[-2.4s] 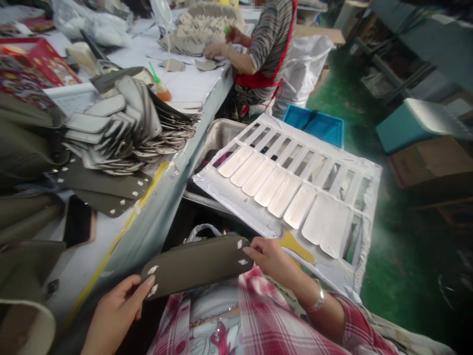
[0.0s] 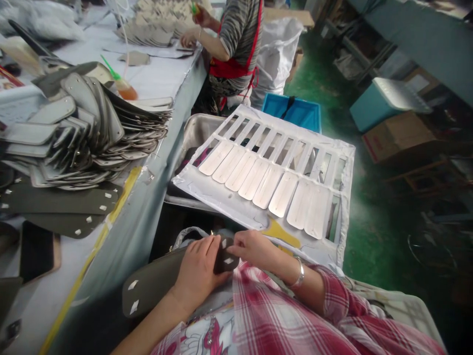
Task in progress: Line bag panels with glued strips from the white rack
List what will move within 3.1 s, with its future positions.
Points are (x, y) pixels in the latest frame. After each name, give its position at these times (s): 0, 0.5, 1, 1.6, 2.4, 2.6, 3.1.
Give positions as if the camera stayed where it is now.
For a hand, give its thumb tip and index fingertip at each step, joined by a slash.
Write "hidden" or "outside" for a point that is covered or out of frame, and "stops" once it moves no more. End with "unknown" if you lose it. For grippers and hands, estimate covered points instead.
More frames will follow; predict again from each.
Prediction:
olive base panel with metal studs: (174, 276) (172, 276) (165, 273) (158, 279) (176, 276) (182, 271) (179, 276)
left hand: (229, 271)/(220, 238) (174, 284)/(159, 257) (108, 299)/(108, 314) (110, 300)/(103, 305) (166, 307)/(160, 258) (171, 298)/(165, 257) (174, 300)/(165, 261)
right hand: (231, 249)/(239, 253) (220, 246)/(227, 229) (137, 316)/(122, 275) (133, 314)/(119, 277) (199, 298)/(185, 248) (195, 291)/(190, 249) (184, 274)/(195, 251)

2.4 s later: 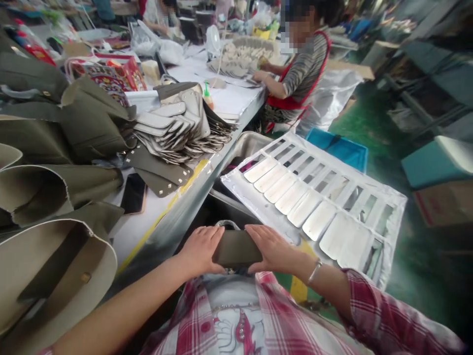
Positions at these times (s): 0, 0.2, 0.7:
right hand: (250, 272)/(245, 229) (247, 266)/(246, 232) (242, 248)/(249, 236)

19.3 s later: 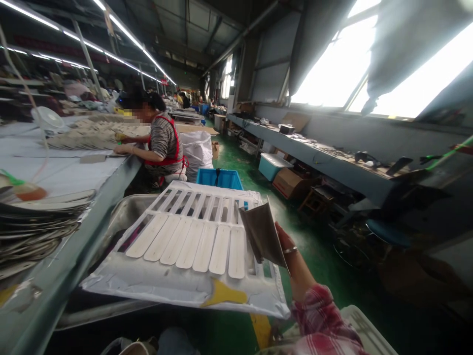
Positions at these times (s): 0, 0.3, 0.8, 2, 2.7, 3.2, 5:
olive bag shell with cream lining: (137, 349) (137, 349) (137, 349) (137, 349) outside outside hidden
white glued strip with olive divider: (244, 252) (181, 283) outside outside outside outside outside

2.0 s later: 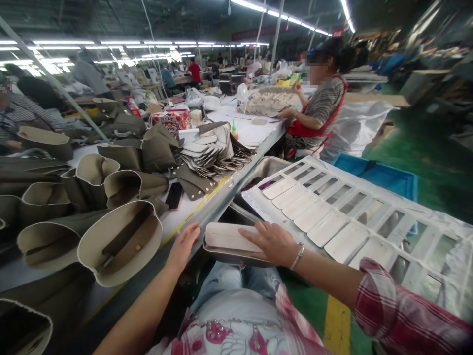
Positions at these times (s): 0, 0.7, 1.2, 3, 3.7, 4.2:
olive bag shell with cream lining: (233, 256) (232, 248) (238, 250) hidden (248, 257) (246, 254)
white glued strip with olive divider: (233, 238) (232, 240) (242, 243) (251, 241) (248, 243) (247, 240)
left hand: (198, 230)/(198, 223) (244, 261)/(245, 248) (256, 275)/(271, 245) (260, 256)/(267, 246) (209, 236)/(203, 249) (210, 237)/(204, 242)
right hand: (252, 256)/(239, 230) (247, 261)/(238, 233) (288, 248)/(283, 232) unknown

